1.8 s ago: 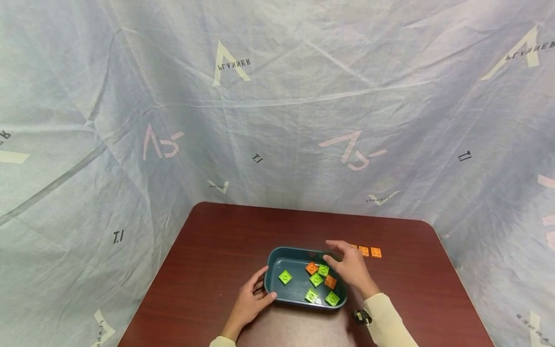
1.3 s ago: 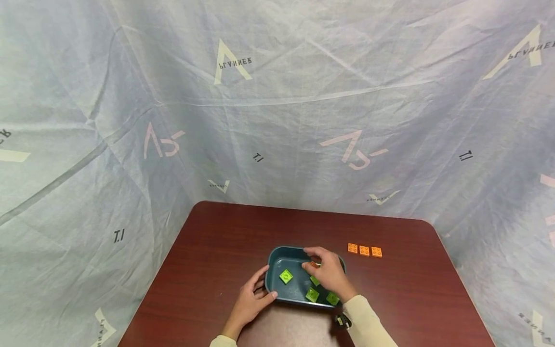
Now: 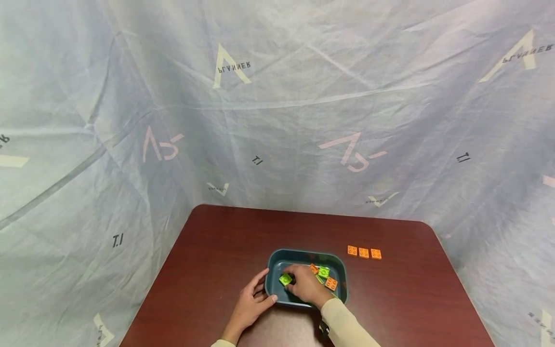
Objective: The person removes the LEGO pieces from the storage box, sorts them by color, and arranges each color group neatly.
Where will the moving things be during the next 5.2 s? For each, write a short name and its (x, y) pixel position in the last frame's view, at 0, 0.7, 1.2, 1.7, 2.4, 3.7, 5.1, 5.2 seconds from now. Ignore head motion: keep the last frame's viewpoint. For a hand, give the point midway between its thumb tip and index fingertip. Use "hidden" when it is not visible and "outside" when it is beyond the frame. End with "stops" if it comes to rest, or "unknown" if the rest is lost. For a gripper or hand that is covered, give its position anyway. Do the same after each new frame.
green square LEGO piece: (285, 280) (285, 281) (286, 277) (300, 266) (327, 259) (356, 262) (353, 269) (352, 268)
right hand: (284, 281) (284, 282) (284, 278) (297, 269) (326, 262) (354, 263) (351, 270) (351, 270)

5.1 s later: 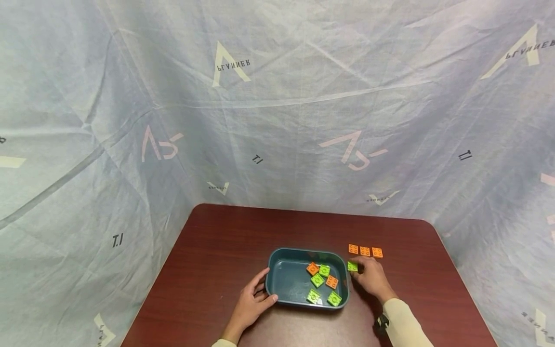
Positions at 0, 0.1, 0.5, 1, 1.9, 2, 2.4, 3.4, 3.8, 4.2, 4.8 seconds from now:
right hand: (352, 268) (351, 268) (353, 266) (350, 257) (322, 260) (319, 261) (309, 264) (307, 271) (306, 267) (310, 261) (310, 262)

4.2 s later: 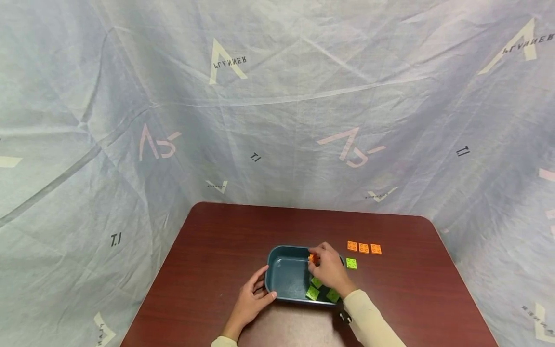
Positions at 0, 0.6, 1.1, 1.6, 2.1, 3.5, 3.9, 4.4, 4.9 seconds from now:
orange square LEGO piece: (312, 258) (312, 257) (315, 258) (320, 254) (342, 250) (378, 250) (385, 250) stops
right hand: (309, 259) (309, 260) (313, 259) (320, 255) (342, 250) (381, 249) (388, 250) stops

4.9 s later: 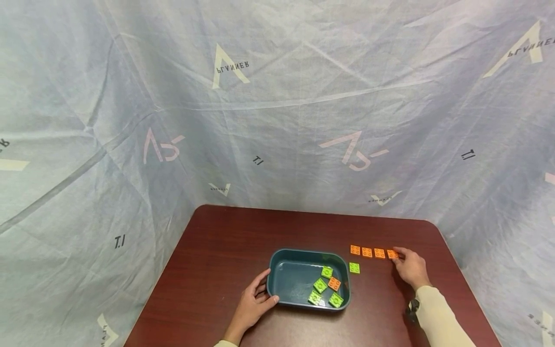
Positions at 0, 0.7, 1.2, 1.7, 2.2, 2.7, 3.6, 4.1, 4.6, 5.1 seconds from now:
green square LEGO piece: (321, 285) (321, 285) (321, 285) (321, 285) (321, 285) (321, 285) (319, 286) (319, 282) (316, 279) (316, 274)
right hand: (396, 255) (395, 255) (379, 253) (359, 257) (338, 266) (325, 275) (316, 285) (314, 283) (314, 278) (315, 275)

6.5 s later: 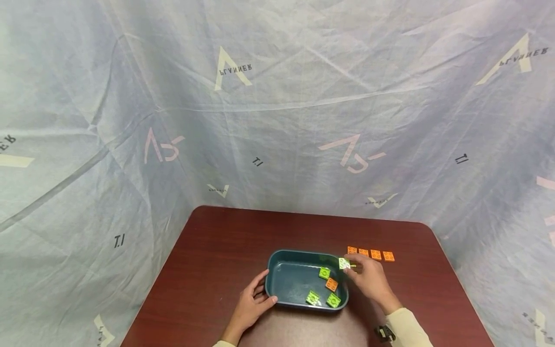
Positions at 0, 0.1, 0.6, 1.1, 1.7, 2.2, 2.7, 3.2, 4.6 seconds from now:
green square LEGO piece: (344, 263) (347, 263) (357, 262) (364, 267) stops
right hand: (346, 264) (348, 264) (360, 264) (367, 269) (367, 272) (366, 273) (366, 270) (357, 265) (331, 274)

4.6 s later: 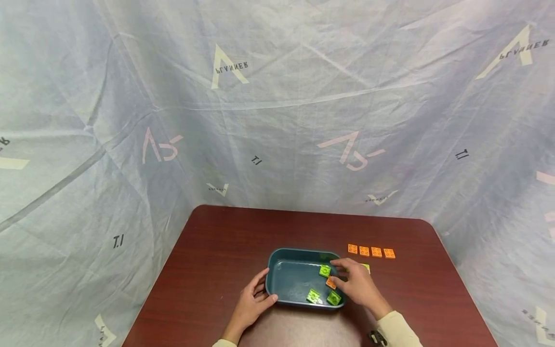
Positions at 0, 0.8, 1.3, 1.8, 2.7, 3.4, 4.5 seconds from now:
green square LEGO piece: (313, 296) (313, 296) (311, 295) (310, 293) (311, 280) (319, 275) (337, 265)
right hand: (331, 272) (314, 290) (310, 297) (308, 296) (308, 283) (318, 279) (336, 268)

